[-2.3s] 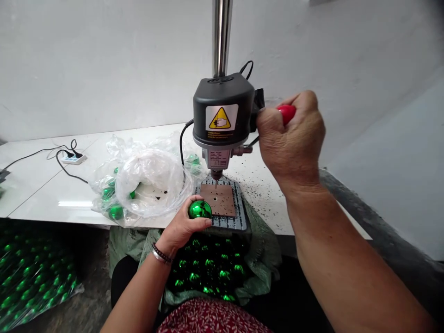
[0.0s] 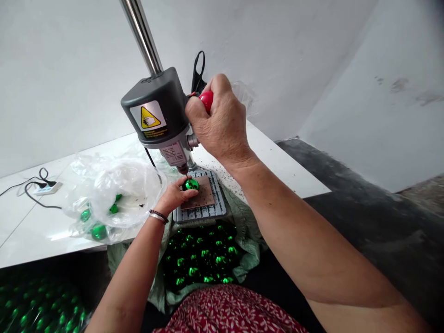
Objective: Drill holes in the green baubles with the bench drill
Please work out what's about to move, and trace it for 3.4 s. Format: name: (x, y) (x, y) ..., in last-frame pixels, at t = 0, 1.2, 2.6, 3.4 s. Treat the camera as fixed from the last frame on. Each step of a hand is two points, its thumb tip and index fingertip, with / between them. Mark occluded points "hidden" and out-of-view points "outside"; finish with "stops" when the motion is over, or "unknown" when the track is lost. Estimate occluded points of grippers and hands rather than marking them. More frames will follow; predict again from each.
drill feed lever with red knob: (206, 100) (207, 101) (218, 153) (219, 151)
right hand: (192, 98)/(206, 102) (191, 100)/(207, 103) (204, 147)/(211, 150) (202, 147)/(212, 147)

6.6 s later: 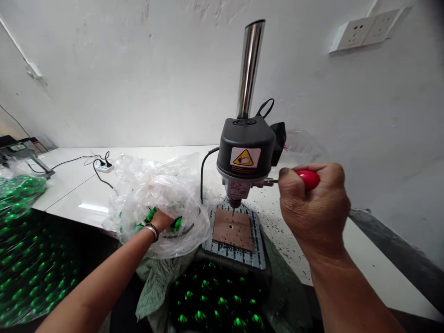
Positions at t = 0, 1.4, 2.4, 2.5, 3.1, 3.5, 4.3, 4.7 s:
drill feed lever with red knob: (307, 179) (309, 178) (307, 173) (309, 173) (310, 175) (308, 172) (309, 190) (306, 202)
shiny green bauble: hidden (215, 226) (228, 216) (228, 217) (231, 219) (229, 215) (231, 221) (232, 221)
right hand: (283, 170)/(297, 172) (291, 169)/(300, 172) (291, 166)/(302, 170) (292, 167)/(302, 169) (291, 167)/(307, 173) (294, 166)/(300, 167) (291, 180)/(299, 186) (289, 192)/(296, 197)

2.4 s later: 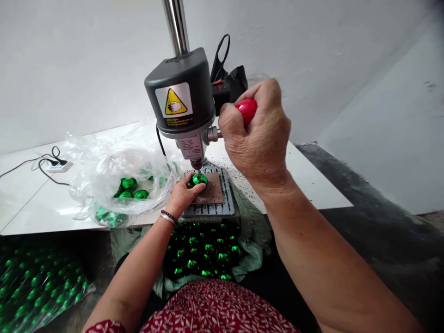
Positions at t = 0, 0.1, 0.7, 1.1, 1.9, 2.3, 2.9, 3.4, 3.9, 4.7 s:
drill feed lever with red knob: (246, 111) (247, 111) (247, 111) (245, 109) (247, 129) (247, 143) (244, 160) (246, 146) (247, 108) (248, 110)
shiny green bauble: (198, 181) (199, 182) (201, 183) (199, 180) (202, 185) (202, 185) (202, 186) (203, 185) (193, 213) hidden
left hand: (203, 185)/(198, 174) (203, 185)/(197, 174) (206, 190)/(200, 174) (204, 183)/(201, 176) (208, 192)/(202, 175) (208, 193)/(202, 176) (208, 193)/(203, 177) (209, 194)/(203, 179) (197, 227)/(194, 201) (149, 197)/(147, 184)
right hand: (231, 108)/(240, 108) (231, 108)/(240, 108) (229, 108)/(243, 110) (230, 104)/(238, 105) (229, 123)/(239, 128) (231, 138)/(238, 142) (229, 152)/(235, 155) (226, 139)/(236, 141) (224, 110)/(239, 108) (226, 110)/(242, 109)

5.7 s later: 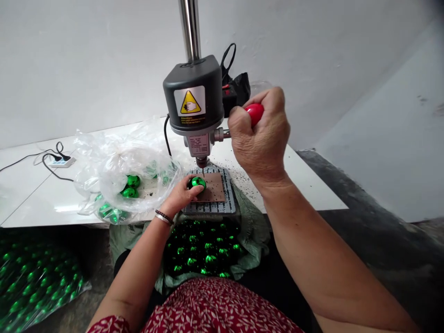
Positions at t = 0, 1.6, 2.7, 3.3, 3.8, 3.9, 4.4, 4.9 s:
drill feed lever with red knob: (253, 114) (248, 84) (252, 143) (248, 165) (252, 113) (251, 103) stops
shiny green bauble: (197, 185) hidden (205, 183) (206, 183) (205, 184) (203, 188) hidden hidden
right hand: (239, 105)/(244, 110) (238, 82)/(253, 86) (239, 138)/(246, 144) (234, 157)/(238, 159) (234, 117)/(243, 121) (233, 102)/(244, 106) (233, 105)/(247, 106) (231, 104)/(248, 104)

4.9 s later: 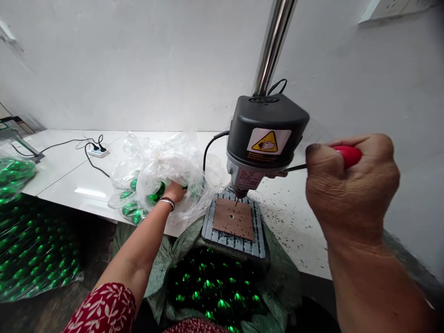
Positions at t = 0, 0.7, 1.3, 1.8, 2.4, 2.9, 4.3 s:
drill feed lever with red knob: (345, 155) (344, 155) (341, 150) (329, 124) (340, 132) (348, 159) (315, 224)
shiny green bauble: hidden (205, 218) (223, 210) (227, 208) (233, 210) stops
right hand: (314, 149)/(333, 152) (316, 149)/(330, 152) (320, 138)/(330, 147) (308, 119)/(317, 126) (312, 124)/(335, 134) (318, 147)/(334, 157) (296, 206)/(303, 207)

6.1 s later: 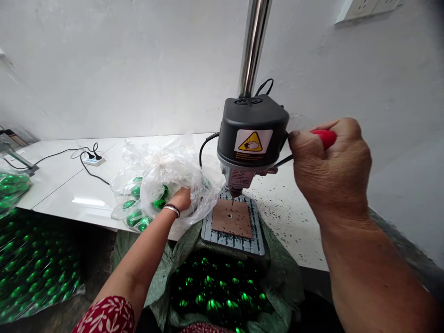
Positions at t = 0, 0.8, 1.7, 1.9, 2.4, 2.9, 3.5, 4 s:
drill feed lever with red knob: (323, 139) (319, 136) (322, 139) (320, 139) (317, 136) (323, 139) (325, 180) (318, 198)
shiny green bauble: hidden (219, 214) (230, 211) (228, 209) (228, 206) (230, 211) stops
left hand: (191, 199)/(195, 191) (224, 219)/(217, 203) (236, 219)/(232, 202) (235, 216)/(230, 201) (234, 211)/(231, 202) (238, 220)/(231, 200) stops
right hand: (289, 135)/(306, 138) (296, 128)/(309, 138) (296, 131)/(315, 139) (294, 132)/(317, 139) (288, 131)/(319, 139) (294, 133)/(317, 142) (299, 170)/(311, 178) (294, 185)/(303, 194)

